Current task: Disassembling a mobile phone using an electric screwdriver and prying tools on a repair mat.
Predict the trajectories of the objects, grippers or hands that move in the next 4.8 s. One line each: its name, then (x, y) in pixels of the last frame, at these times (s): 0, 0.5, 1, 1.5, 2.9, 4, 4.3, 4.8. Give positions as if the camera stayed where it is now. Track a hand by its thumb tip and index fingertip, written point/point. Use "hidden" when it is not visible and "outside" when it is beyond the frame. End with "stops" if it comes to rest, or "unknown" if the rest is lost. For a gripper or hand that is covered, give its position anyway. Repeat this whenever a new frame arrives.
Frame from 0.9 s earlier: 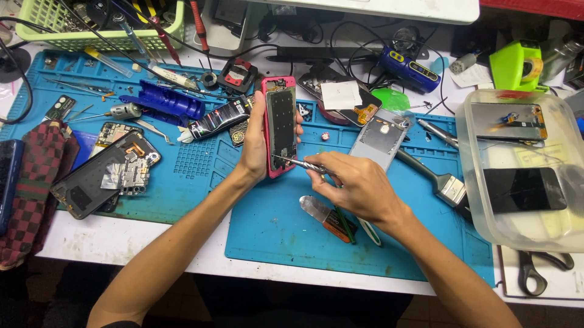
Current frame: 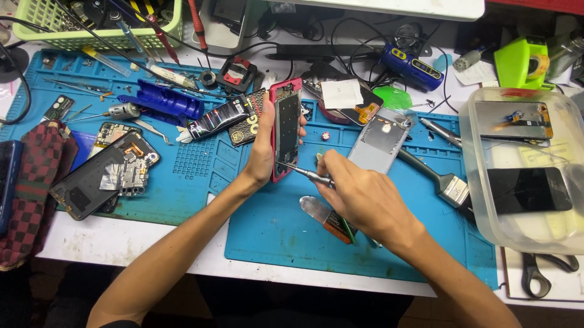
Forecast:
pink phone frame: (287, 129) (286, 130) (283, 128) (280, 128) (274, 127) (280, 127) stops
silver precision screwdriver: (312, 175) (314, 175) (308, 168) hidden (314, 164) (317, 163) stops
left hand: (266, 108)/(300, 105) (266, 109)/(297, 103) (263, 102)/(300, 105) (256, 99)/(300, 108) (248, 98)/(292, 104) (257, 101)/(297, 98) (262, 104)/(297, 98) (267, 106)/(298, 94)
right hand: (319, 188)/(321, 173) (313, 185)/(317, 174) (316, 180)/(318, 176) (345, 144)/(347, 145) (316, 169)/(305, 157) (322, 162)/(313, 165) (317, 180)/(321, 155) (319, 171)/(327, 168)

